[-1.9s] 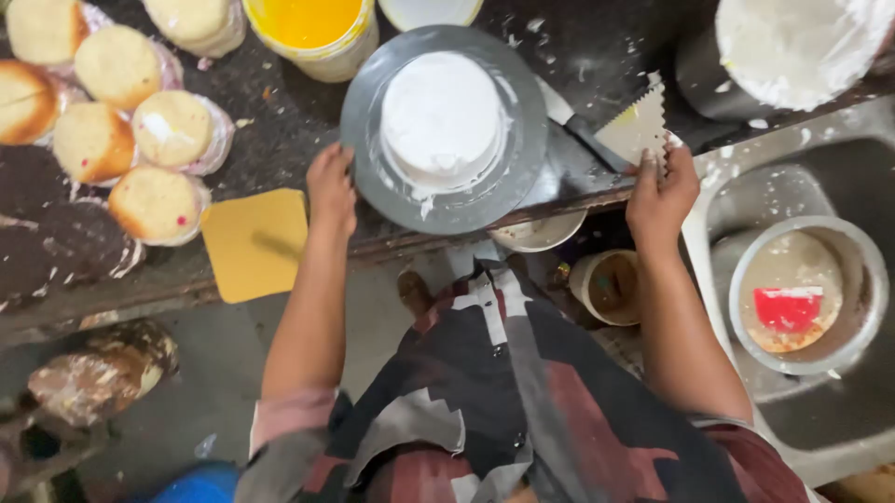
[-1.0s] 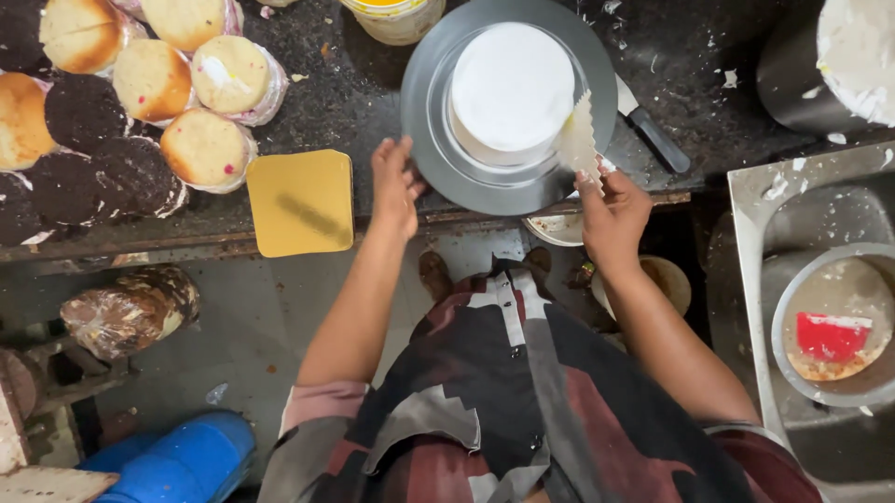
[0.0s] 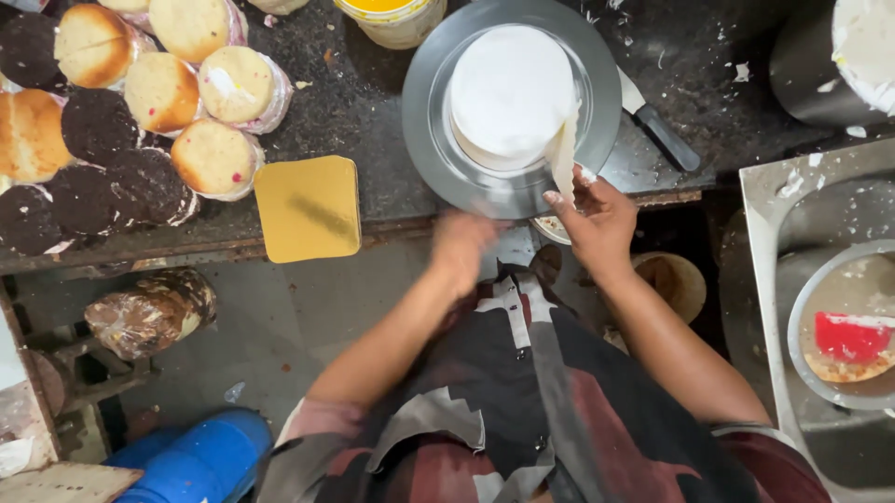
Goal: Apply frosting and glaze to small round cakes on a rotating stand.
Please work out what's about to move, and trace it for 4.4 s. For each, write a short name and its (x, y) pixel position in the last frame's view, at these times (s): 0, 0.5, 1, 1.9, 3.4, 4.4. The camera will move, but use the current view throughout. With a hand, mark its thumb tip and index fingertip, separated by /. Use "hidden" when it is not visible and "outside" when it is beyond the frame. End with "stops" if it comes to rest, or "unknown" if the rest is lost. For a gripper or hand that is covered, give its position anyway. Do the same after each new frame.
white triangular serrated scraper: (564, 154) (560, 159) (559, 165) (553, 165) (560, 164) (662, 123)
left hand: (489, 219)/(485, 217) (477, 211)/(475, 202) (442, 191)/(447, 192) (503, 244)/(507, 237) (502, 252)/(502, 230) (393, 119)/(380, 103)
right hand: (553, 198)/(566, 166) (548, 205)/(562, 172) (542, 209)/(559, 176) (540, 212)/(557, 178) (549, 215)/(565, 183) (683, 163)/(683, 144)

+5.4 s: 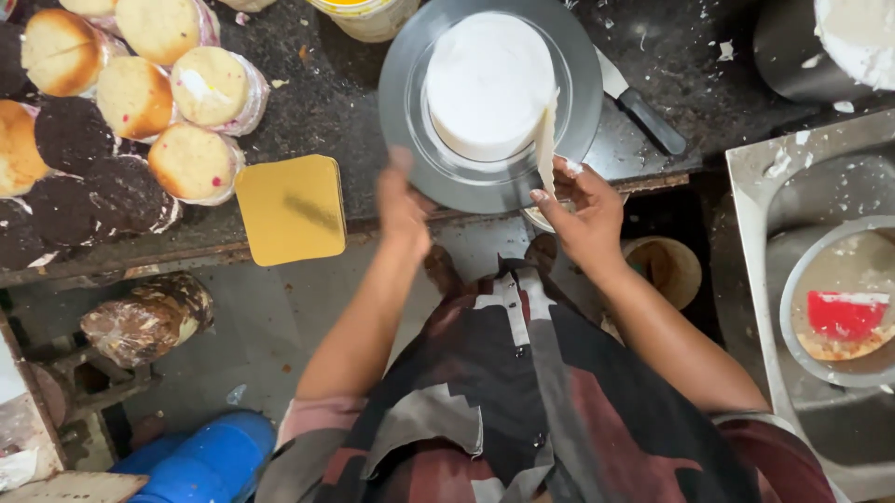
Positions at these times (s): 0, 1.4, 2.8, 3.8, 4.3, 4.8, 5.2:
white triangular serrated scraper: (545, 144) (543, 151) (672, 140) (678, 48) stops
long black-handled icing spatula: (621, 91) (621, 91) (621, 91) (617, 78) (754, 90) (696, 150) (762, 154)
left hand: (398, 156)/(419, 155) (406, 165)/(412, 156) (468, 231)/(477, 219) (527, 227)/(529, 220) (669, 200)/(649, 162) (596, 243)/(583, 208) (606, 244)/(591, 210)
right hand: (537, 195)/(548, 161) (539, 201)/(551, 166) (699, 184)/(716, 195) (614, 159)/(635, 115) (664, 164)/(662, 167) (799, 98)/(791, 74) (635, 193)/(636, 193)

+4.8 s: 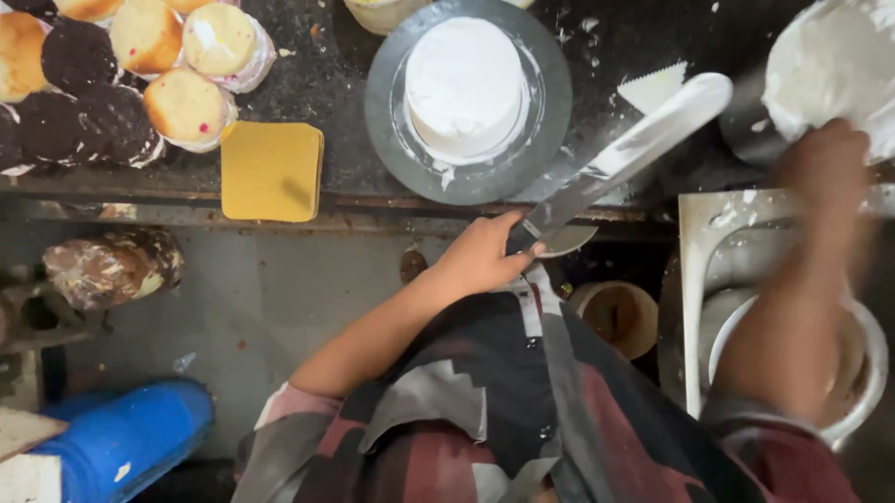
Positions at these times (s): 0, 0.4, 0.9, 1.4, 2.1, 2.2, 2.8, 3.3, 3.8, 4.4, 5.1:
round grey cake turntable: (468, 101) (468, 101) (468, 101) (468, 101) (468, 101) (468, 101) (468, 101) (478, 111) (473, 112) (448, 99) (469, 107)
white frosted cake: (464, 88) (464, 88) (464, 88) (464, 88) (464, 88) (464, 88) (464, 88) (487, 100) (483, 100) (452, 89) (473, 94)
long black-handled icing spatula: (615, 162) (650, 161) (626, 168) (554, 132) (617, 160) (704, 193) (576, 146) (520, 111) (456, 105) (603, 270) (539, 65)
left hand: (538, 251)/(535, 218) (545, 252)/(540, 220) (514, 248)/(504, 226) (506, 212)/(484, 202) (540, 246)/(540, 235) (557, 267)/(543, 242) (531, 219)/(541, 234) (422, 187)/(421, 185) (430, 196)/(430, 193) (522, 278)/(518, 243) (468, 209)/(485, 222)
right hand: (750, 167)/(746, 144) (577, 209)/(579, 209) (773, 201)/(785, 182) (546, 248)/(586, 182) (566, 249)/(573, 238) (623, 260)/(631, 260) (542, 218)/(568, 170) (599, 215)/(611, 196) (547, 189)/(557, 169) (805, 238)/(801, 233) (574, 175)/(587, 154)

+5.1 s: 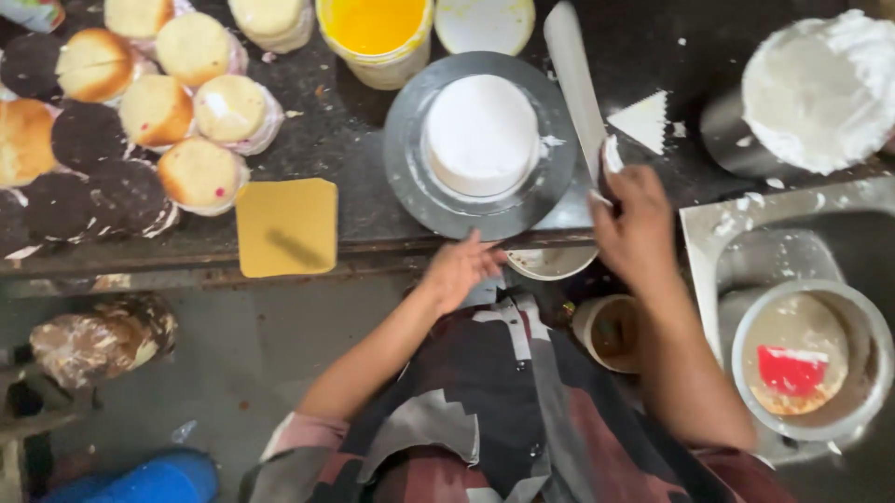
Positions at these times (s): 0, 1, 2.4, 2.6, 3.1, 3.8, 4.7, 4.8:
long black-handled icing spatula: (583, 109) (522, 138) (558, 119) (530, 125) (578, 139) (605, 138) (545, 135) (531, 136)
left hand: (484, 240)/(501, 251) (505, 263)/(510, 249) (421, 221)/(427, 223) (422, 222)/(427, 224) (519, 249)/(528, 234) (558, 269)/(544, 236) (419, 211)/(427, 212) (419, 212)/(429, 211)
right hand: (595, 198)/(605, 178) (514, 207)/(508, 200) (585, 184)/(590, 167) (558, 190)/(563, 175) (571, 208)/(581, 191) (567, 216)/(587, 161) (570, 200)/(577, 188) (559, 201)/(565, 187)

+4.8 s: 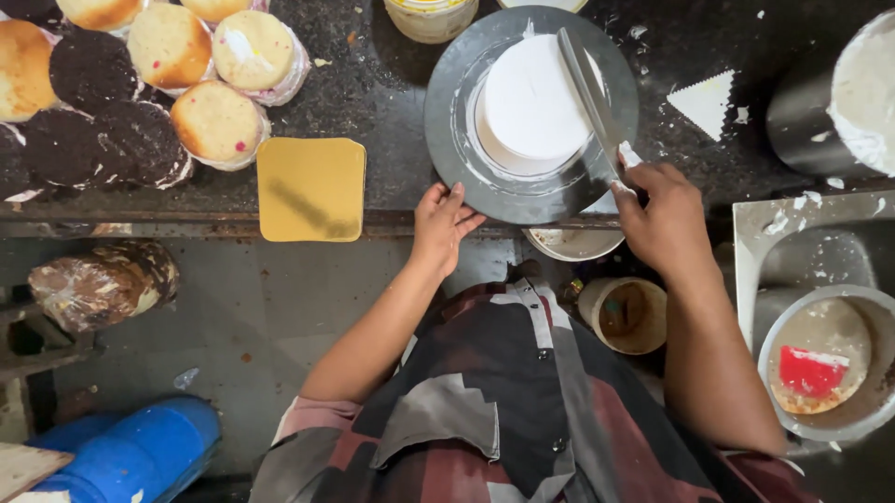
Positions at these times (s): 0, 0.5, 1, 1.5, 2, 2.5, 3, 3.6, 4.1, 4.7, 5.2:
long black-handled icing spatula: (596, 112) (584, 173) (744, 215) (690, 85) (645, 114) (598, 111) (597, 116) (738, 166) (702, 133) (622, 120) (567, 136)
left hand: (457, 184)/(466, 184) (509, 232)/(515, 231) (604, 275)/(582, 265) (562, 206)/(538, 189) (449, 163)/(455, 167) (472, 186)/(475, 187) (541, 252)/(550, 243) (611, 252)/(596, 259) (473, 184)/(473, 188) (470, 193)/(453, 169) (471, 193)/(453, 171)
right hand: (618, 187)/(626, 171) (585, 200)/(568, 181) unknown

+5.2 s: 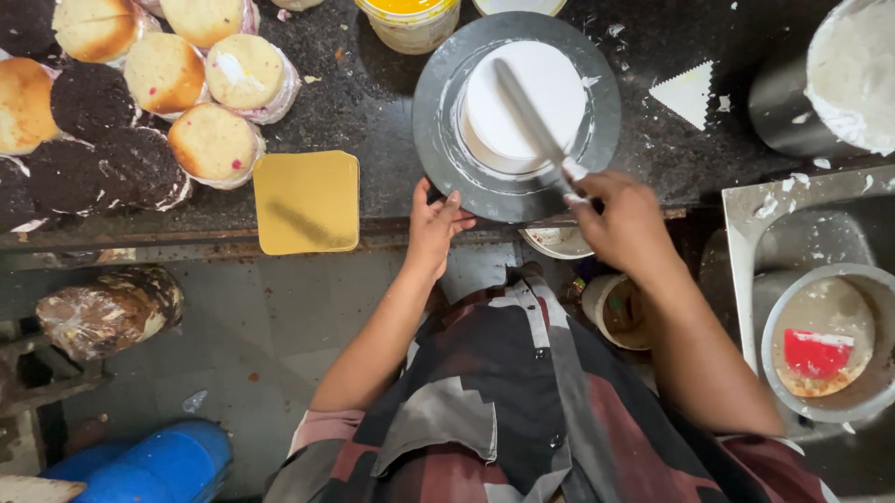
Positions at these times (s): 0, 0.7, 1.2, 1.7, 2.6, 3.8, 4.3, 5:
long black-handled icing spatula: (541, 133) (781, 297) (685, 116) (637, 109) (515, 180) (661, 91) (604, 103) (590, 126)
left hand: (456, 196)/(438, 176) (635, 302)/(610, 269) (601, 239)/(579, 233) (466, 193)/(467, 189) (490, 218)/(490, 215) (472, 164)/(425, 144) (466, 200)/(444, 182) (569, 261)/(574, 246)
right hand: (572, 202)/(575, 184) (780, 161)/(774, 152) (611, 206)/(620, 160) (646, 182)/(655, 167) (547, 219)/(547, 202) (652, 180)/(667, 165) (623, 174)/(635, 162) (582, 197)/(575, 192)

